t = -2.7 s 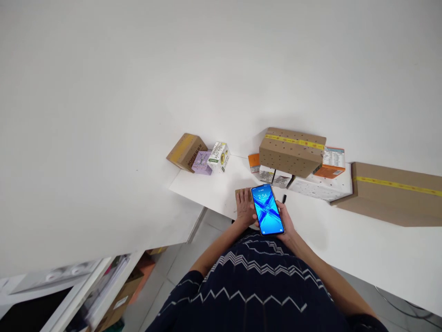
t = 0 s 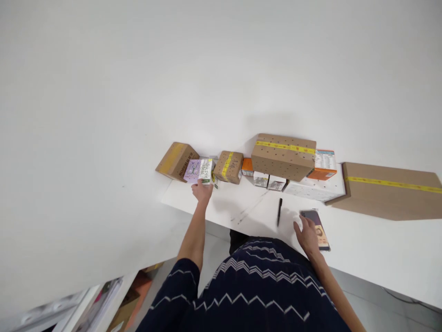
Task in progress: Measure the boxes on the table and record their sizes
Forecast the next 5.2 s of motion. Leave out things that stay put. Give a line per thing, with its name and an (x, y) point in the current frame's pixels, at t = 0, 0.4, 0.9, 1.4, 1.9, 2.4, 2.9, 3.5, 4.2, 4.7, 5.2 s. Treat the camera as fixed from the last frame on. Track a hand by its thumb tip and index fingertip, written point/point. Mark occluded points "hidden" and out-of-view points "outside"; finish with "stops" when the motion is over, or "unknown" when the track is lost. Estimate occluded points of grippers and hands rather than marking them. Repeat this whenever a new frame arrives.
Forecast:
white dotted box with avocado print: (207, 171) (216, 210) (246, 210) (255, 211) (254, 203) (252, 204) (251, 205) (250, 203) (242, 205) (244, 206) (246, 206)
left hand: (211, 185)/(202, 180) (222, 221)/(200, 209) (240, 210)/(226, 199) (251, 210)/(238, 201) (250, 216)/(239, 195) (241, 203)/(234, 194) (242, 203)/(235, 194) (244, 204)/(240, 196) (234, 195)/(236, 194) (235, 206)/(235, 196) (237, 206)/(235, 198)
right hand: (296, 222)/(299, 217) (285, 215)/(287, 214) (281, 214)/(283, 216) (278, 210)/(277, 213) (277, 202)/(269, 200) (263, 202)/(265, 191) (261, 203)/(263, 192) (262, 205)/(263, 195) (261, 197)/(261, 200) (256, 201)/(256, 203) (259, 209)/(260, 203)

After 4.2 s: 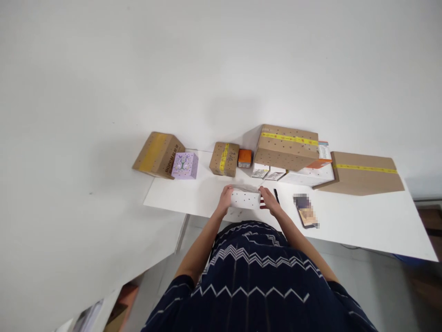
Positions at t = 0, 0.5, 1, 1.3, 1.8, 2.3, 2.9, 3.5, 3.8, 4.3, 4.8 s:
white dotted box with avocado print: (245, 197) (246, 197) (247, 197) (247, 191) stops
black pen: (276, 196) (276, 196) (276, 196) (276, 196) (276, 196) (274, 198) (266, 191) (264, 191) (261, 191) (261, 190) (281, 188)
left hand: (232, 188)/(233, 186) (233, 198)/(230, 188) (235, 199)/(230, 190) (235, 198)/(234, 181) (238, 200)/(233, 180) (242, 195)/(233, 177) (245, 190)/(236, 179) (243, 186)/(238, 180) stops
right hand: (260, 187)/(258, 190) (254, 192)/(252, 193) (258, 198)/(256, 193) (259, 199)/(256, 184) (263, 200)/(261, 184) (276, 202)/(277, 203) (260, 185)/(259, 183) (255, 185)/(255, 185) (255, 184)/(254, 186) (254, 184)/(254, 186) (271, 186)/(270, 193)

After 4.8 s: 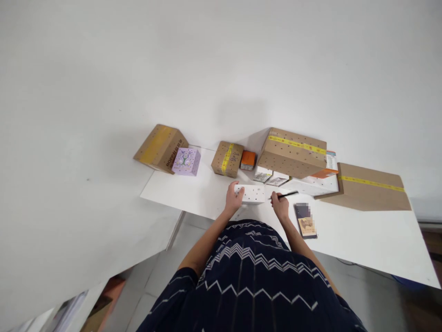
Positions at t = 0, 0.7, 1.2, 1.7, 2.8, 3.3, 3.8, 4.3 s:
smartphone: (305, 220) (304, 217) (289, 214) (255, 206) (257, 206) (280, 203) (288, 214) (288, 214)
white dotted box with avocado print: (249, 194) (249, 193) (249, 192) (238, 189) (238, 189) (248, 193) (245, 193) (224, 141)
black pen: (285, 195) (275, 202) stops
left hand: (242, 188)/(239, 182) (241, 188)/(238, 182) (241, 187)/(238, 181) (241, 188)/(240, 184) (242, 189)/(239, 182) (243, 206)/(235, 182) (238, 203)/(233, 185) (223, 149)/(206, 137)
right hand: (272, 192)/(270, 199) (296, 218)/(308, 217) (297, 210)/(282, 209) (261, 194)/(243, 197) (265, 196)/(247, 197) (288, 197)/(274, 193) (284, 215)/(293, 208) (282, 216)/(292, 210)

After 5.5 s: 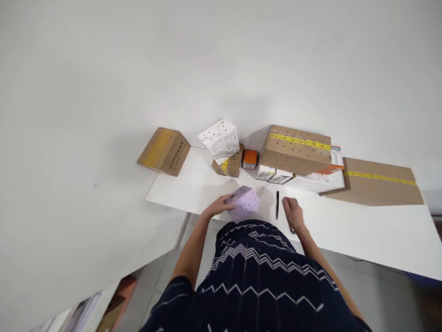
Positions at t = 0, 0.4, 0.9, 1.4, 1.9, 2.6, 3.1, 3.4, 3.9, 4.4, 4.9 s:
black pen: (277, 205) (277, 205) (277, 205) (277, 205) (277, 205) (277, 205) (276, 202) (293, 206) (275, 196) (272, 194) (272, 194)
purple dotted box: (242, 203) (253, 193) (252, 193) (255, 191) (254, 192) (252, 195) (254, 195) (256, 190) stops
left hand: (236, 208)/(236, 196) (238, 189)/(238, 187) (233, 189)/(238, 191) (236, 190)/(237, 191) (236, 188)/(242, 192) (242, 194)/(236, 188) (249, 206)/(244, 182) (252, 201)/(244, 179) (257, 204)/(256, 196) stops
right hand: (284, 200)/(281, 199) (269, 198)/(266, 197) (267, 202)/(265, 194) (266, 204)/(266, 196) (268, 204)/(265, 195) (271, 204)/(271, 197) (276, 212)/(276, 214) (280, 204)/(282, 204) (264, 190)/(264, 188) (262, 190)/(261, 192) (261, 190)/(261, 192)

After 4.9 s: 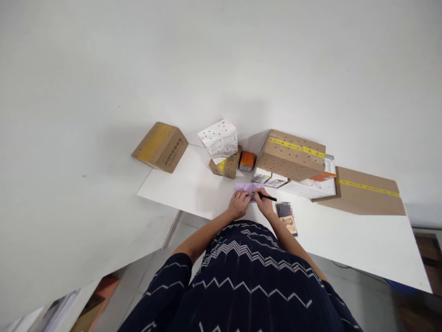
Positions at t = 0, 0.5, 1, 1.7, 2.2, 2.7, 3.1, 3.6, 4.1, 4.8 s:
smartphone: (287, 219) (287, 219) (287, 219) (284, 216) (280, 209) (264, 211) (264, 211) (264, 210) (264, 210) (289, 214)
black pen: (266, 196) (277, 201) (263, 206) stops
right hand: (256, 193)/(255, 194) (269, 203)/(268, 209) (266, 210)/(268, 210) (280, 217)/(288, 211) (287, 203)/(270, 200) (270, 201)/(253, 200) (270, 202)/(253, 200) (269, 202)/(253, 200) (270, 201)/(253, 199) (284, 216)/(292, 210)

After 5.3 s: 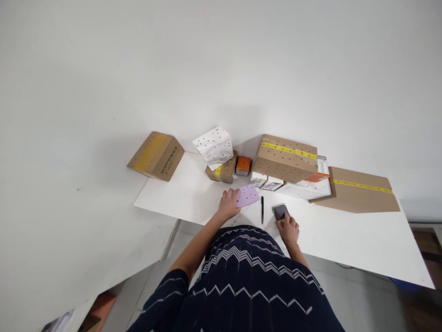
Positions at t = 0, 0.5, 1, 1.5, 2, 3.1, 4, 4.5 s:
purple dotted box: (245, 196) (237, 187) (224, 197) (194, 169) (197, 164) stops
brown box with wide yellow tape and black print: (156, 156) (156, 156) (156, 156) (156, 156) (157, 156) (223, 205) (242, 200) (236, 203)
left hand: (239, 208)/(239, 190) (238, 199)/(228, 187) (222, 212)/(214, 200) (197, 180)/(185, 174) (164, 165)/(143, 158) (205, 231)/(213, 203) (223, 219)/(217, 195) (216, 207)/(215, 200)
right hand: (279, 221)/(286, 213) (279, 221)/(286, 213) (280, 221)/(287, 214) (281, 222)/(287, 214) (281, 223)/(287, 216) (279, 221)/(285, 214) (268, 216)/(269, 206) (259, 215)/(259, 210)

